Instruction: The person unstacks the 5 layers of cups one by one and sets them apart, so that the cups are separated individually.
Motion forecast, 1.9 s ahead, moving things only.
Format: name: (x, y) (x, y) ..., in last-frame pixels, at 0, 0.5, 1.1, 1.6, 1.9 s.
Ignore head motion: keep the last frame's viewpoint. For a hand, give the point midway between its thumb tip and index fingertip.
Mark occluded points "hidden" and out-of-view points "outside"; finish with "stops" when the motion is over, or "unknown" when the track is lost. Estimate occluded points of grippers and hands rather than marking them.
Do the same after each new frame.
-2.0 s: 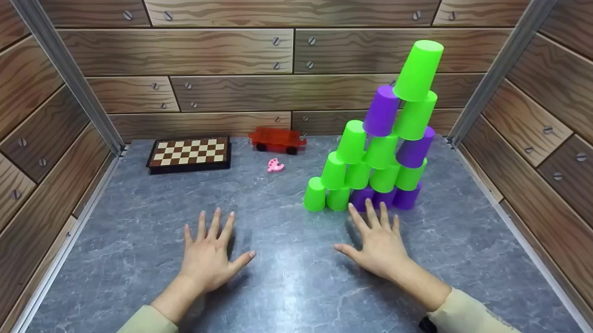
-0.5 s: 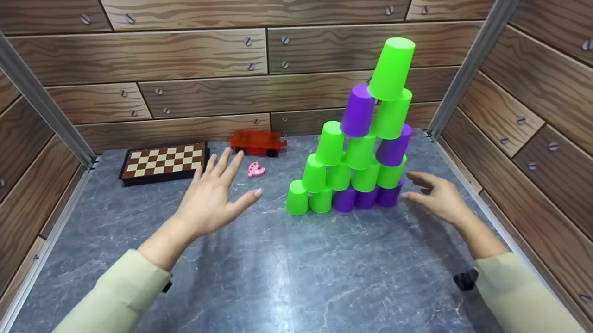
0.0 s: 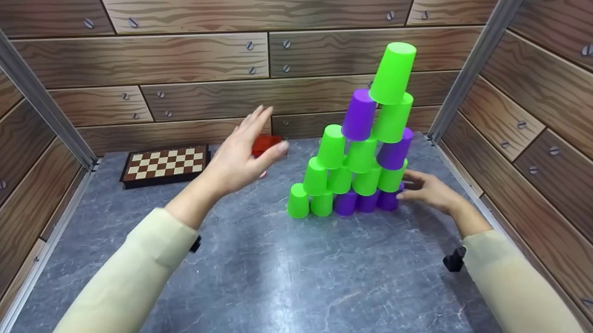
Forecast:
left hand: (289, 132) (327, 101) (384, 77) (396, 75) (399, 79)

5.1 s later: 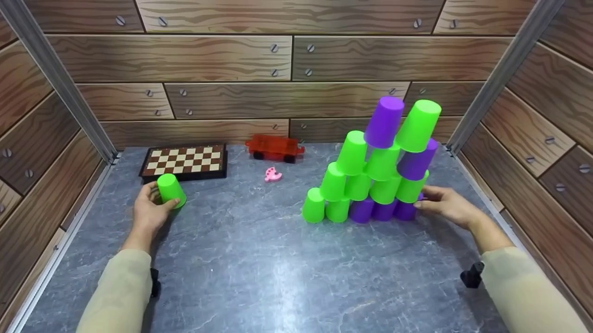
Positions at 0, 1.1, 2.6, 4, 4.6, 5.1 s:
purple plastic cup: (384, 122) (384, 122) (384, 122) (327, 117) (234, 151) (186, 179)
left hand: (182, 194) (169, 178) (385, 114) (341, 113) (246, 147) (197, 174)

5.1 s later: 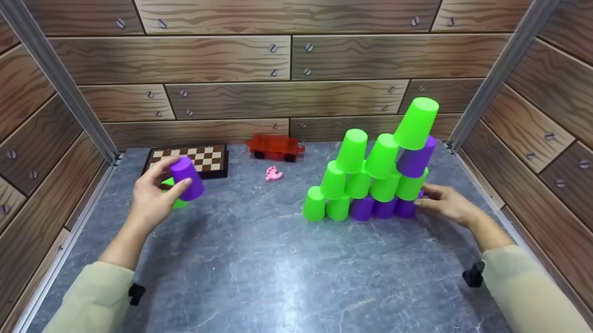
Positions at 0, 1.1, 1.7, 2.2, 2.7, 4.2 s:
purple plastic cup: (187, 179) (166, 208) (170, 209) (170, 211) (170, 210) (173, 205)
left hand: (198, 173) (174, 201) (178, 204) (178, 206) (179, 206) (310, 132)

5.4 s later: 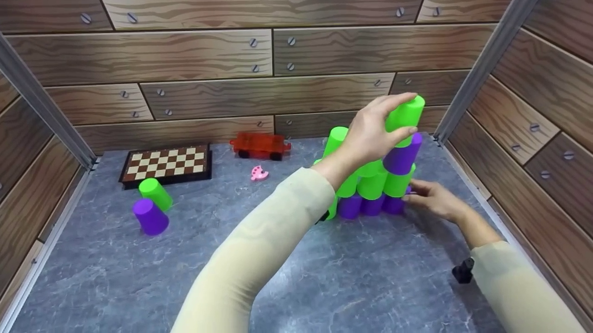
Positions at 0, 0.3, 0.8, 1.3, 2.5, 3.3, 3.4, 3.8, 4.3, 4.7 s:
green plastic cup: (405, 118) (404, 120) (381, 118) (302, 140) (144, 237) (139, 246) stops
left hand: (420, 118) (418, 118) (395, 118) (314, 143) (158, 229) (152, 238) stops

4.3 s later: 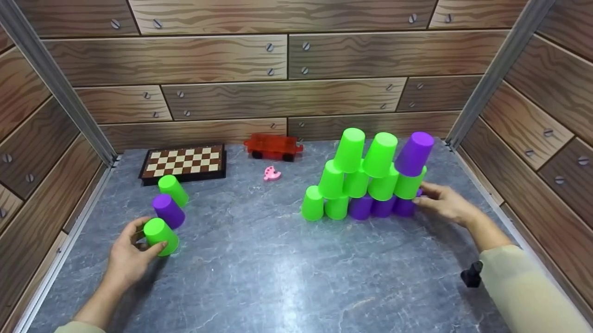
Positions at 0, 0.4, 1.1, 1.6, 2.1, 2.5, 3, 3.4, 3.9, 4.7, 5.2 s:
green plastic cup: (350, 150) (350, 150) (350, 150) (350, 150) (350, 150) (350, 150) (350, 150) (350, 149) (314, 139) (213, 160) (202, 178)
left hand: (170, 233) (170, 233) (169, 231) (168, 211) (229, 171) (315, 150) (360, 142) (364, 140) (327, 130) (224, 152) (213, 171)

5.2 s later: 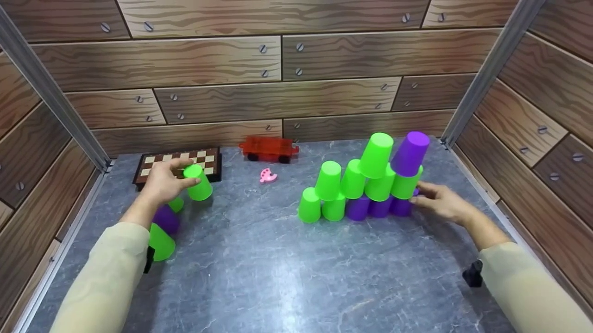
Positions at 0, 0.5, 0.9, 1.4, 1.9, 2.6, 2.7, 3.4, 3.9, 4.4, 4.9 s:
green plastic cup: (375, 155) (375, 155) (375, 155) (375, 155) (375, 155) (375, 155) (375, 155) (375, 155) (376, 156) (371, 154) (311, 143)
left hand: (208, 174) (206, 180) (207, 181) (208, 182) (209, 182) (218, 166) (230, 163) (361, 148) (390, 145) (384, 143) (327, 134)

